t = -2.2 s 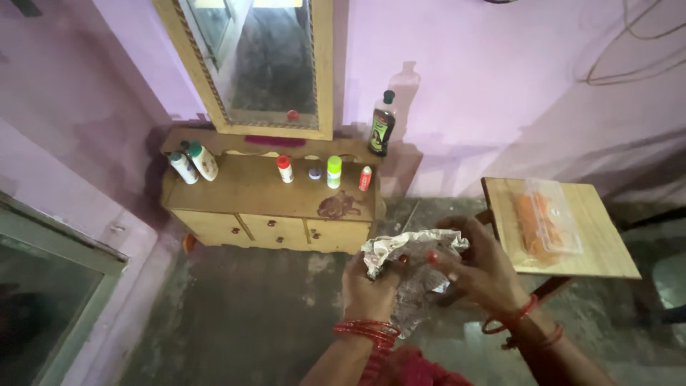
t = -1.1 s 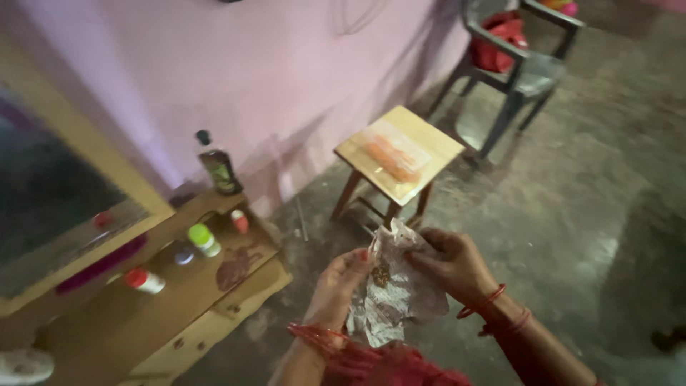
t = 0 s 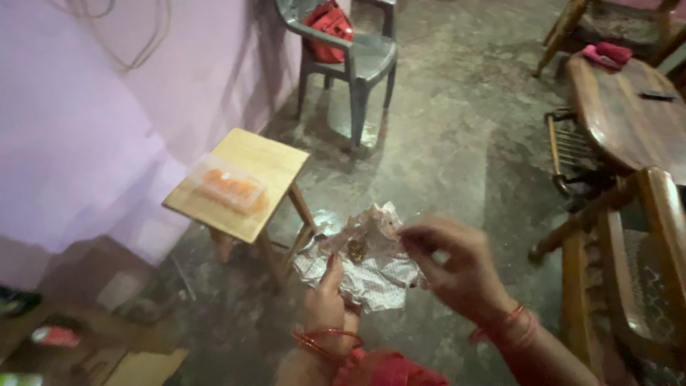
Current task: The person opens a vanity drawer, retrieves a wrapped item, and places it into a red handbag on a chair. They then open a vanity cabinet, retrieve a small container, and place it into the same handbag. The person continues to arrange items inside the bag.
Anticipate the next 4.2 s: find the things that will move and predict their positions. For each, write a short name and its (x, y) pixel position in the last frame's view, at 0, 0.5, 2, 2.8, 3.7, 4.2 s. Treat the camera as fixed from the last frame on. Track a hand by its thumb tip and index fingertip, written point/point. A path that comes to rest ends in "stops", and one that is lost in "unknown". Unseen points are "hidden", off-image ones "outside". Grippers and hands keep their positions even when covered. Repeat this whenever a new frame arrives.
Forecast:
crumpled paper wrapper: (362, 263) (367, 181) (361, 62) (328, 71) (381, 23) (402, 7)
gold earring: (358, 252) (380, 164) (381, 40) (338, 47) (394, 14) outside
gold earring: (354, 249) (377, 163) (371, 37) hidden hidden hidden
left hand: (335, 258)/(350, 250) (357, 178)/(375, 175) (348, 55)/(356, 53) (321, 70)/(320, 67) (387, 21)/(384, 20) (397, 4)/(404, 5)
right hand: (407, 245)/(401, 230) (378, 172)/(384, 152) (379, 30)/(368, 34) (340, 44)/(331, 47) (393, 14)/(387, 15) outside

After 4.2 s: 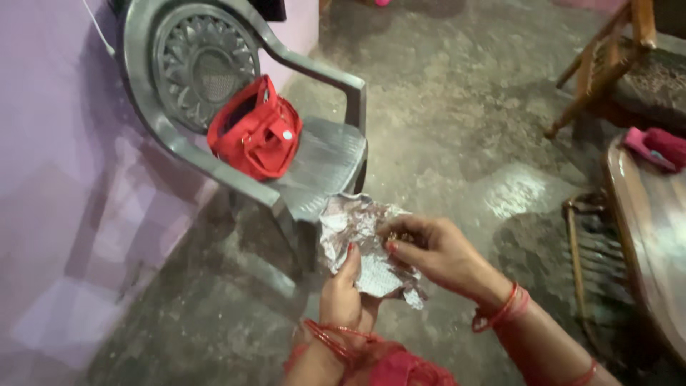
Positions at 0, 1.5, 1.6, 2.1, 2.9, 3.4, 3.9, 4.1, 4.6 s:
crumpled paper wrapper: (364, 249) (271, 96) (267, 89) (243, 82) (200, 100) (213, 137) (214, 160) (206, 154) (200, 104)
gold earring: (394, 238) (276, 58) (275, 47) (249, 48) (195, 74) (189, 83) (184, 92) (186, 92) (197, 76)
gold earring: hidden (275, 83) (273, 76) (244, 51) hidden hidden hidden hidden (206, 100)
left hand: (353, 248)/(369, 235) (258, 85)/(271, 77) (255, 78)/(272, 71) (243, 71)/(248, 70) (195, 94)/(204, 90) (206, 133)/(213, 138) (218, 161)/(221, 158) (205, 151)/(209, 148) (183, 94)/(200, 91)
right hand: (388, 246)/(376, 234) (282, 55)/(268, 55) (283, 48)/(263, 47) (254, 52)/(239, 42) (198, 76)/(206, 71) (190, 90)/(188, 93) (178, 98)/(178, 98) (180, 98)/(177, 99) (200, 68)/(196, 76)

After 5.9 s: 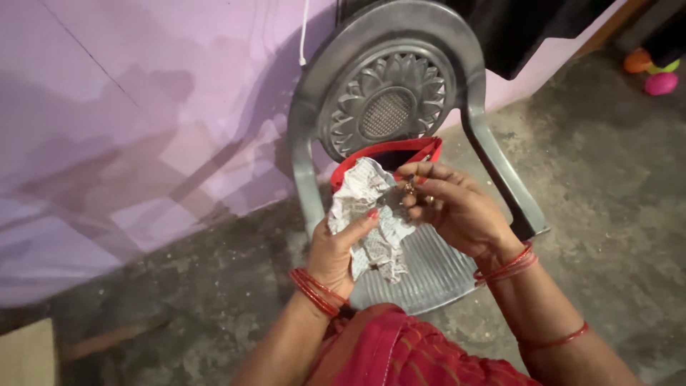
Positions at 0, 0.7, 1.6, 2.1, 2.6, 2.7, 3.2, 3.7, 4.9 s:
crumpled paper wrapper: (370, 220) (337, 240) (268, 165) stops
gold earring: (409, 188) (391, 199) (385, 201) (364, 184) (358, 180) (357, 179) (350, 175) hidden (342, 114)
gold earring: (407, 190) (390, 202) (380, 201) (344, 179) (328, 180) (328, 176) (320, 164) (320, 159) (338, 116)
left hand: (373, 214)/(371, 192) (354, 238)/(355, 226) (371, 204)/(374, 192) (336, 182)/(344, 164) (327, 178)/(333, 166) (324, 173)/(329, 160) (315, 158)/(323, 149) (318, 150)/(327, 141) (338, 124)/(346, 100)
right hand: (423, 180)/(404, 171) (402, 197)/(391, 185) (392, 201)/(384, 193) (347, 183)/(349, 170) (348, 183)/(342, 177) (350, 183)/(342, 176) (356, 175)/(348, 163) (368, 165)/(352, 153) (418, 96)/(353, 84)

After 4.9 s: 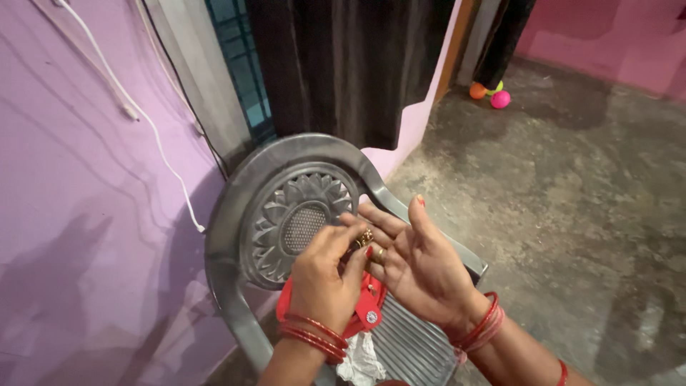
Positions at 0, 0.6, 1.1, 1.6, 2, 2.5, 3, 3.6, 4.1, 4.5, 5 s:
gold earring: (364, 238) (349, 240) (357, 246) (364, 243) (378, 246) (376, 249) (376, 252) (366, 255) (373, 244) (378, 249) (377, 248)
gold earring: (361, 241) (347, 238) (349, 252) (352, 264) (361, 247) (370, 252) (372, 257) (362, 260) (354, 250) stops
left hand: (365, 248)/(363, 225) (346, 246)/(349, 230) (350, 250)/(359, 248) (345, 246)/(358, 248) (353, 251)/(358, 238) (360, 251)/(362, 247) (363, 251)/(365, 251) (350, 251)/(355, 247) (336, 254)/(356, 232) (338, 253)/(355, 233) (343, 251)/(353, 231)
right hand: (421, 198)/(357, 206) (368, 237)/(349, 219) (368, 246)/(356, 242) (374, 245)/(363, 241) (391, 240)/(373, 234) (388, 244)/(370, 236) (382, 247)/(363, 242) (382, 247)/(363, 244) (387, 237)/(375, 234) (386, 238)/(370, 238) (387, 239)/(369, 239)

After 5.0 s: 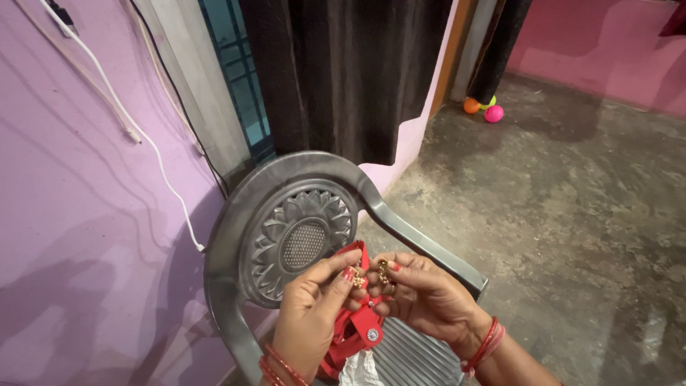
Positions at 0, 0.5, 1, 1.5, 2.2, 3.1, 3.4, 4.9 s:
crumpled paper wrapper: (360, 371) (360, 371) (360, 371) (360, 371) hidden (366, 311) (375, 270) (336, 210)
gold earring: (384, 274) (381, 276) (374, 279) (391, 278) (411, 280) (401, 259) (409, 256) hidden
gold earring: (357, 279) (359, 281) (370, 287) (387, 285) (408, 284) (400, 263) (409, 261) hidden
left hand: (349, 277)/(359, 256) (352, 277)/(360, 265) (363, 285)/(370, 270) (379, 280)/(382, 262) (400, 277)/(407, 256) (364, 331)/(352, 328) (355, 302)/(347, 292) (290, 263)/(278, 239)
right hand: (394, 265)/(376, 264) (389, 271)/(379, 263) (387, 274)/(378, 265) (401, 273)/(394, 265) (420, 275)/(416, 267) (406, 256)/(400, 252) (413, 250)/(402, 246) (438, 289)/(426, 277)

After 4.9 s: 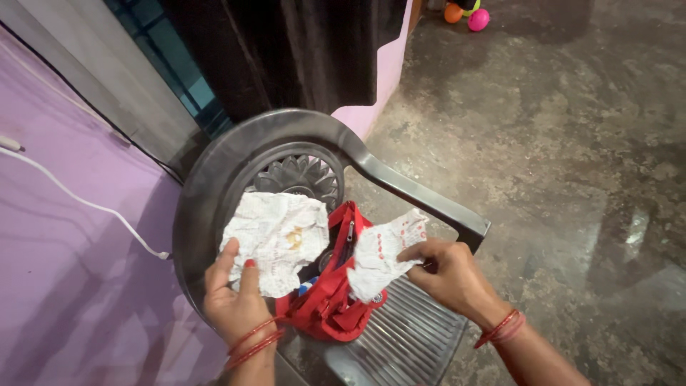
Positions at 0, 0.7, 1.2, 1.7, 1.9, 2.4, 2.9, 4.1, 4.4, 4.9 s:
crumpled paper wrapper: (275, 241) (379, 317) (383, 316) (378, 297) stops
gold earring: hidden hidden (389, 260) (385, 249) (380, 250) hidden hidden hidden hidden hidden
red handbag: (330, 281) (330, 281) (330, 281) (309, 235) (312, 237) (311, 233) (314, 232) (311, 246) stops
left hand: (254, 264)/(236, 241) (364, 309)/(362, 290) (372, 314)/(371, 295) (363, 266)/(358, 262) (337, 261)/(337, 257) (326, 252)/(328, 248) (335, 255)/(334, 248) (332, 290)/(329, 279) (262, 311)/(260, 289) unknown
right hand: (414, 270)/(402, 258) (382, 291)/(371, 274) (390, 253)/(382, 249) (388, 244)/(384, 244) (382, 244)/(379, 243) (346, 256)/(342, 253) (342, 250)/(344, 252) (346, 264)/(343, 257) (277, 291)/(263, 275) outside

